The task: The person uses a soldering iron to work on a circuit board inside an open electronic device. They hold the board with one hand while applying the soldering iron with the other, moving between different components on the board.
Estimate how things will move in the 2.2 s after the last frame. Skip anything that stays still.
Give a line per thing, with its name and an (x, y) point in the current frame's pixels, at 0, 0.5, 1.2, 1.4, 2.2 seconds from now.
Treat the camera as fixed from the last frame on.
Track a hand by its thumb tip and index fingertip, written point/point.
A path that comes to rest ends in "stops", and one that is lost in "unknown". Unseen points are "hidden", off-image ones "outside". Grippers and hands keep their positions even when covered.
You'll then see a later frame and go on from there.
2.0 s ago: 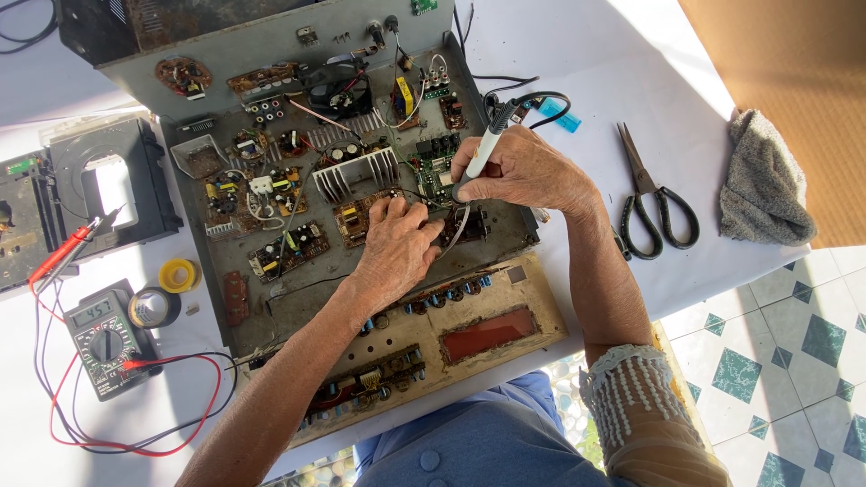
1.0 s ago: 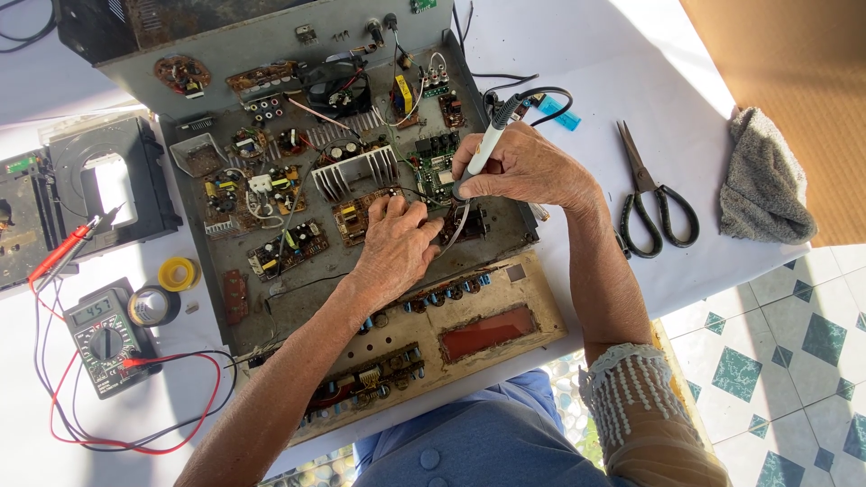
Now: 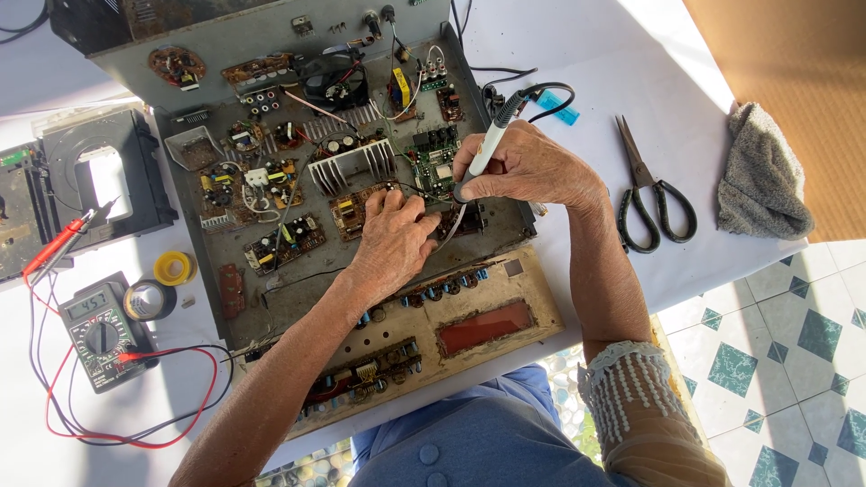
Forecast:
white and grey soldering iron: (486, 149) (488, 150) (532, 164) (557, 153) (538, 101)
left hand: (431, 244)/(434, 223) (432, 244)/(435, 222) (432, 244)/(433, 219) (420, 233)/(432, 216) (380, 308)/(383, 278)
right hand: (454, 194)/(456, 183) (457, 194)/(457, 182) (495, 205)/(490, 188) (521, 171)/(517, 158) (541, 88)/(534, 107)

